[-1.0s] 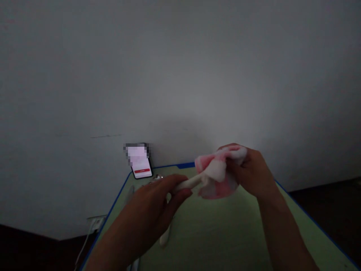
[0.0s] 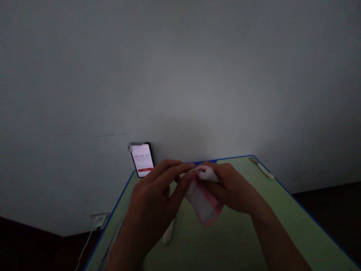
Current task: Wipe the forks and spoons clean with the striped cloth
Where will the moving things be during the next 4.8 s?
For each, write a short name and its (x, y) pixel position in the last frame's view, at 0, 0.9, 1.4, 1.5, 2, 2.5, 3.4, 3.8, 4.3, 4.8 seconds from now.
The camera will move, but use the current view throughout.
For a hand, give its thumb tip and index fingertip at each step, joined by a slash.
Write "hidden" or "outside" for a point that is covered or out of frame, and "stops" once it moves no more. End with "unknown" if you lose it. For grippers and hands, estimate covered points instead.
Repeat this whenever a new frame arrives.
white-handled metal fork: (193, 171) (198, 177) (200, 181) (202, 180) (196, 184) (195, 185) (192, 178) (192, 179) (193, 180) (195, 185)
pink and white striped cloth: (204, 196) (208, 207) (215, 208) (215, 205) (216, 210) (209, 204) (210, 202) (203, 198) (213, 207) (216, 211)
left hand: (191, 179)/(194, 170) (195, 183)/(195, 184) (183, 174)/(182, 176) (184, 175)/(184, 176) (191, 184)/(184, 197) (188, 182)/(185, 192) (184, 175)/(181, 187) (187, 179)/(184, 189) (187, 180)/(184, 190) (193, 187)/(186, 202)
right hand: (200, 182)/(194, 180) (200, 193)/(203, 196) (209, 202)/(209, 199) (211, 199)/(210, 196) (201, 196)/(210, 201) (201, 194)/(198, 182) (199, 192)/(203, 192) (202, 178)/(200, 188) (200, 186)/(210, 197) (200, 196)/(212, 198)

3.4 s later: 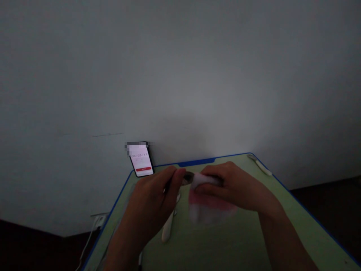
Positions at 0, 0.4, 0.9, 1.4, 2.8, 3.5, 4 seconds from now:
white-handled metal fork: (191, 177) (192, 178) (192, 179) (194, 183) (202, 186) (195, 183) (201, 183)
pink and white striped cloth: (209, 201) (202, 197) (213, 206) (216, 210) (224, 207) (213, 208) (223, 204)
left hand: (183, 174)/(180, 186) (185, 178)/(183, 188) (186, 179)/(183, 189) (192, 186)/(186, 201) (187, 184)/(184, 193) (199, 187)/(192, 199) (183, 183)/(189, 180)
right hand: (198, 191)/(203, 191) (202, 177)/(199, 187) (199, 184)/(210, 195) (199, 195)/(211, 196) (213, 199)/(216, 195) (201, 192)/(206, 195) (212, 195)/(209, 188)

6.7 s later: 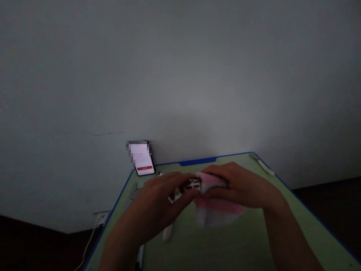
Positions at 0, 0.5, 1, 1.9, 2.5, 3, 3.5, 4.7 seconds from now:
white-handled metal fork: (197, 184) (199, 185) (196, 190) (201, 186) (199, 183) (197, 180) (185, 182) (198, 185)
pink and white striped cloth: (216, 202) (218, 202) (215, 207) (220, 206) (210, 204) (221, 199) (205, 209) (215, 205)
left hand: (196, 193)/(199, 180) (196, 196)/(198, 183) (201, 197)/(190, 203) (188, 183)/(179, 205) (194, 185)/(191, 198) (178, 176)/(182, 187) (194, 184)/(184, 200) (190, 181)/(184, 200)
right hand: (206, 195)/(201, 185) (209, 195)/(210, 192) (207, 199)/(215, 199) (210, 195)/(219, 197) (198, 190)/(209, 194) (212, 192)/(208, 186) (196, 193)/(202, 195) (205, 194)/(211, 195)

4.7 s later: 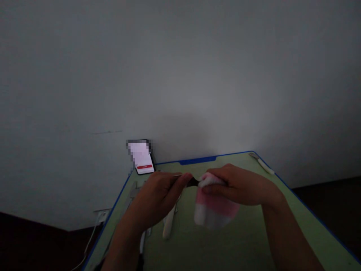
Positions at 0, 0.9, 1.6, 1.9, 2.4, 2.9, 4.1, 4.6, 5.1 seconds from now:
white-handled metal fork: (199, 183) (190, 181) (203, 181) (202, 182) (191, 178) (196, 176) (191, 169) (187, 167) (193, 171)
pink and white striped cloth: (215, 202) (214, 208) (219, 200) (219, 200) (206, 207) (221, 199) (206, 198) (211, 192) (207, 194)
left hand: (190, 179)/(184, 198) (199, 183)/(189, 200) (190, 180)/(190, 191) (188, 180)/(186, 193) (193, 184)/(184, 201) (175, 174)/(177, 179) (193, 175)/(191, 160) (176, 163)/(172, 153) (185, 173)/(183, 160)
right hand: (205, 192)/(211, 193) (200, 198)/(207, 196) (212, 192)/(210, 191) (214, 190)/(210, 189) (198, 191)/(203, 193) (211, 186)/(211, 187) (197, 185)/(196, 183) (204, 183)/(197, 176) (199, 185)/(200, 180)

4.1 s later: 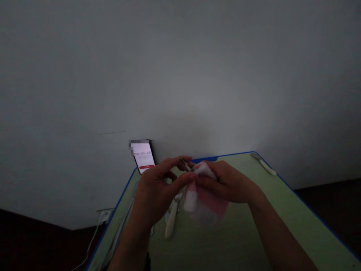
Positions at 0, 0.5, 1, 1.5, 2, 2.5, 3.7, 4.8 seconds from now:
white-handled metal fork: (191, 169) (187, 167) (193, 172) (187, 160) (181, 169) (184, 165) (160, 163) (190, 169)
pink and white striped cloth: (205, 197) (210, 192) (207, 193) (216, 189) (198, 201) (190, 202) (203, 163) (207, 159)
left hand: (193, 175)/(191, 161) (176, 163)/(173, 153) (185, 173)/(183, 160) (170, 159)/(171, 146) (171, 164)/(176, 165) (180, 169)/(183, 175) (162, 160)/(168, 164) (192, 172)/(192, 185)
right hand: (196, 185)/(196, 183) (203, 183)/(197, 176) (199, 185)/(200, 180) (208, 178)/(204, 171) (189, 186)/(197, 192) (184, 179)/(187, 189) (214, 148)/(205, 151) (214, 149)/(196, 156)

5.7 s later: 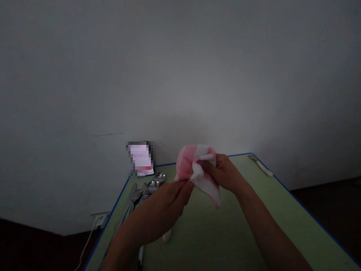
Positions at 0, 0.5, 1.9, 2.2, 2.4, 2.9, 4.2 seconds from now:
white-handled metal fork: (190, 181) (185, 185) (179, 181) (181, 180) (181, 177) (185, 171) (208, 188)
pink and white striped cloth: (198, 169) (198, 177) (195, 170) (207, 162) (217, 155) (209, 165) hidden
left hand: (193, 189)/(192, 205) (188, 194)/(183, 206) (185, 185)/(182, 191) (183, 185)/(181, 194) (180, 185)/(177, 195) (186, 178)/(184, 186) (212, 194)/(213, 198)
right hand: (199, 164)/(199, 171) (194, 175)/(198, 178) (201, 163)/(203, 174) unknown

